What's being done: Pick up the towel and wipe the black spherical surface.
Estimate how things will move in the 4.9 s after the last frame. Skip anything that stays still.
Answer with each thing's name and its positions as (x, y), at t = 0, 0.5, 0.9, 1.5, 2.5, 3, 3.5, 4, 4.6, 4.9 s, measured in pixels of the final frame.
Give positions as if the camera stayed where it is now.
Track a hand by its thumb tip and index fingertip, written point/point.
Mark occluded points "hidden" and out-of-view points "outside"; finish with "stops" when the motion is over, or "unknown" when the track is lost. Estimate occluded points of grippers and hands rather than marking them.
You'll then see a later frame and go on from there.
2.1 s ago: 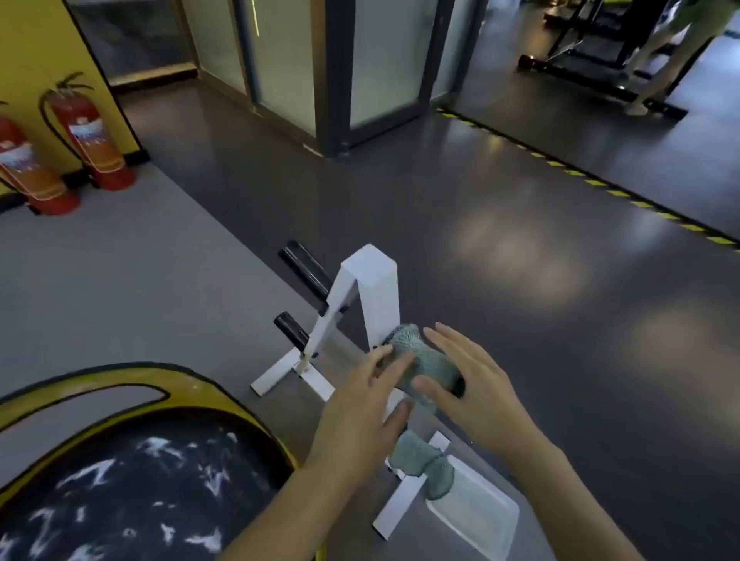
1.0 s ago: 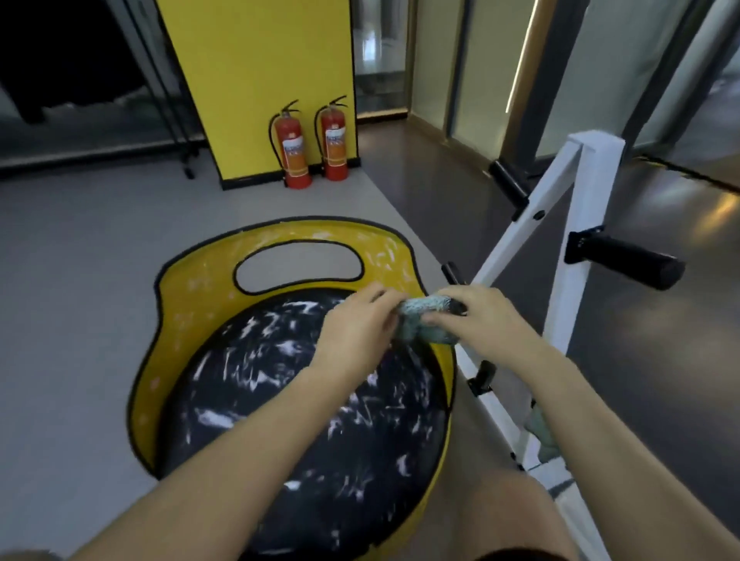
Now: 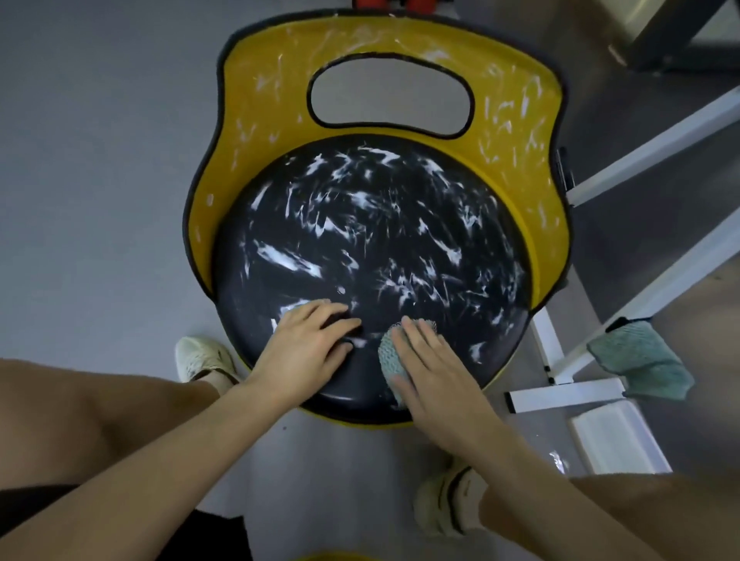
folded gray-green mesh towel: (405, 357) (414, 377) (409, 386) (410, 386) (415, 351) (397, 348) (400, 345) (396, 342) (399, 346) (399, 347)
left hand: (348, 340)/(354, 319) (366, 376)/(372, 335) (356, 388)/(359, 341) (369, 357)/(367, 316) (352, 366)/(353, 329) (346, 356)/(344, 319) (345, 360)/(342, 326) (340, 364)/(337, 330) (340, 366)/(335, 338) (342, 361)/(336, 330)
right hand: (393, 374)/(395, 328) (399, 413)/(399, 368) (393, 418)/(390, 369) (382, 416)/(397, 369) (389, 366)/(400, 330) (371, 367)/(381, 332) (373, 360)/(383, 324) (372, 360)/(383, 331) (376, 357)/(388, 339) (374, 366)/(385, 337)

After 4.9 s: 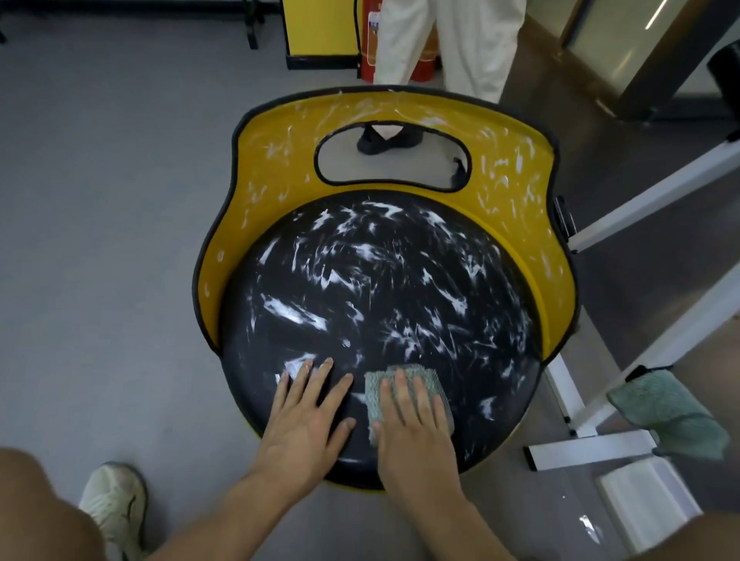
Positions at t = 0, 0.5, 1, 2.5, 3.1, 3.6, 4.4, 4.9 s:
folded gray-green mesh towel: (407, 404) (396, 395) (389, 407) (383, 424) (407, 408) (453, 407) (487, 406) (491, 427)
left hand: (348, 419)/(342, 385) (345, 423)/(336, 380) (332, 425)/(302, 363) (330, 421)/(302, 357) (349, 420)/(335, 358) (398, 439)/(395, 381) (421, 447)/(411, 378) (408, 426)/(398, 374)
right hand: (381, 425)/(393, 391) (371, 414)/(381, 380) (371, 438)/(371, 399) (363, 461)/(365, 423) (383, 429)/(388, 385) (426, 423)/(438, 388) (453, 420)/(481, 389) (444, 444)/(486, 402)

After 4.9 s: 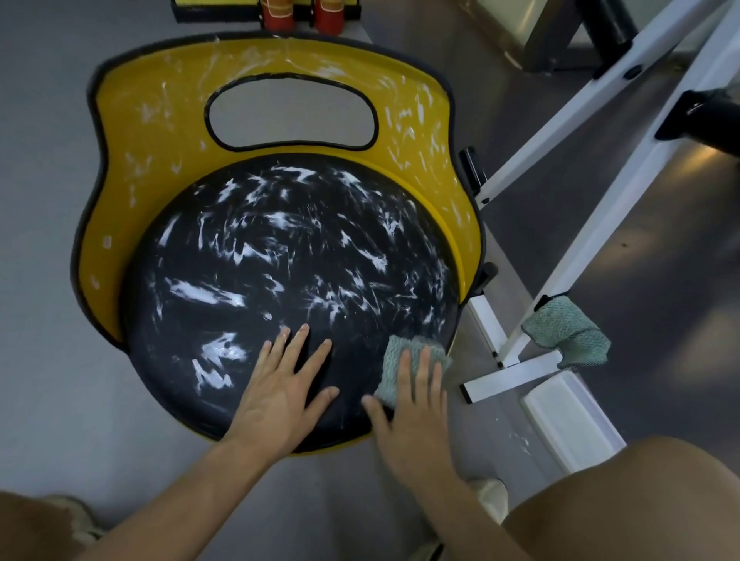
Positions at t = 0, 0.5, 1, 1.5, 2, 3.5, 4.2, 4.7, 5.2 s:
folded gray-green mesh towel: (413, 370) (392, 384) (393, 364) (418, 322) (424, 323) (398, 360) (381, 359) (375, 379) (346, 373)
left hand: (335, 384)/(325, 337) (331, 386)/(321, 344) (332, 382)/(322, 342) (333, 376)/(323, 339) (339, 374)/(330, 331) (335, 379)/(328, 333) (337, 370)/(331, 317) (327, 379)/(320, 330) (298, 388)/(292, 340)
right hand: (371, 393)/(409, 348) (364, 404)/(382, 370) (364, 381)/(381, 341) (394, 333)/(413, 302) (399, 335)/(422, 305) (370, 383)/(389, 352) (353, 384)/(369, 344) (350, 417)/(363, 376) (329, 418)/(324, 374)

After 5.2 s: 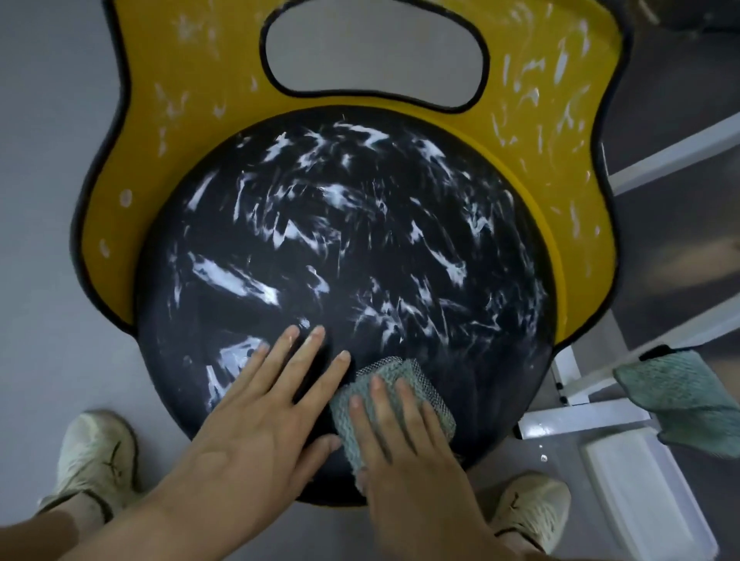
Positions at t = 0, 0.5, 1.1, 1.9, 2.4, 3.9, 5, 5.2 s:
folded gray-green mesh towel: (391, 414) (393, 406) (385, 413) (410, 364) (409, 393) (405, 430) (409, 367) (410, 374)
left hand: (330, 437)/(330, 363) (335, 425)/(340, 352) (315, 424)/(316, 347) (335, 401)/(336, 334) (337, 399)/(338, 332) (342, 391)/(346, 316) (334, 399)/(333, 324) (339, 394)/(337, 316)
right hand: (362, 474)/(362, 407) (377, 433)/(368, 385) (363, 476)/(362, 407) (387, 403)/(393, 344) (389, 438)/(390, 373) (373, 486)/(384, 414) (371, 396)/(385, 345) (373, 404)/(389, 355)

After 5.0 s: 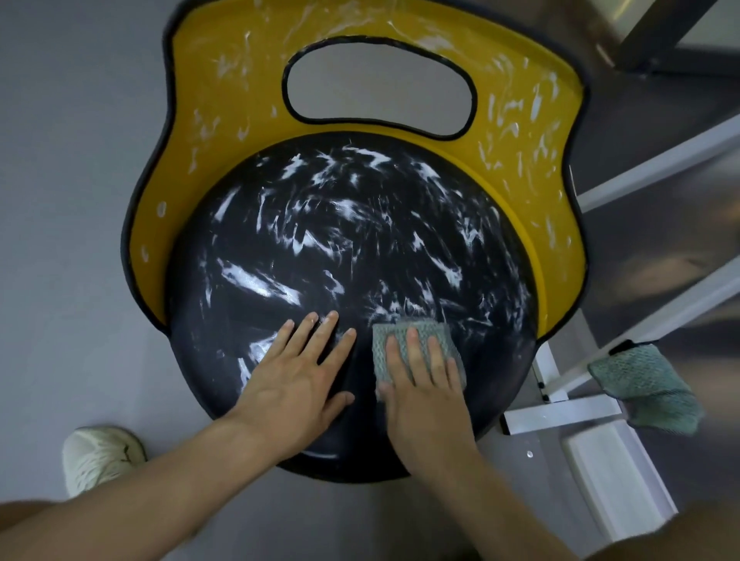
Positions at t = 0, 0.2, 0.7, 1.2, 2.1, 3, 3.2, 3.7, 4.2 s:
folded gray-green mesh towel: (417, 357) (418, 363) (411, 382) (407, 392) (405, 371) (402, 368) (397, 333) (395, 342) (397, 335)
left hand: (355, 384)/(352, 320) (358, 381)/(356, 312) (344, 394)/(336, 342) (347, 393)/(333, 339) (361, 356)/(350, 290) (347, 365)/(333, 317) (344, 368)/(330, 317) (341, 362)/(328, 315) (352, 352)/(343, 286)
right hand: (386, 382)/(394, 340) (388, 389)/(398, 348) (389, 420)/(391, 377) (390, 424)/(385, 383) (381, 408)/(384, 361) (381, 403)/(382, 357) (374, 369)/(382, 328) (369, 376)/(378, 337) (367, 352)/(378, 332)

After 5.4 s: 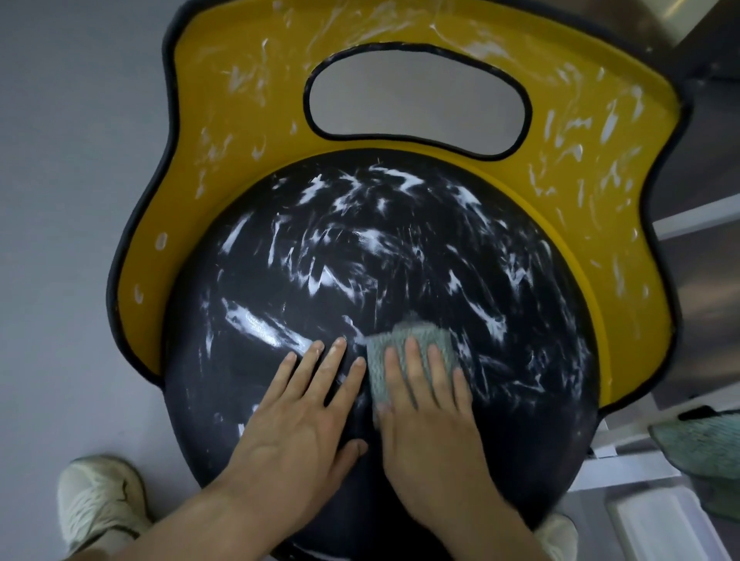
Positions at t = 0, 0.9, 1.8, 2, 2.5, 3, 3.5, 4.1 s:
folded gray-green mesh towel: (413, 371) (422, 406) (426, 415) (416, 364) (407, 354) (383, 383) (371, 351) (366, 364)
left hand: (354, 442)/(343, 375) (361, 438)/(349, 369) (371, 428)/(361, 343) (371, 426)/(361, 342) (365, 433)/(357, 345) (325, 451)/(309, 378) (322, 444)/(289, 335) (309, 426)/(285, 332)
right hand: (386, 399)/(395, 354) (385, 434)/(397, 395) (389, 461)/(401, 404) (389, 388)/(398, 336) (381, 378)/(388, 327) (355, 420)/(360, 363) (335, 377)/(352, 316) (335, 400)/(351, 347)

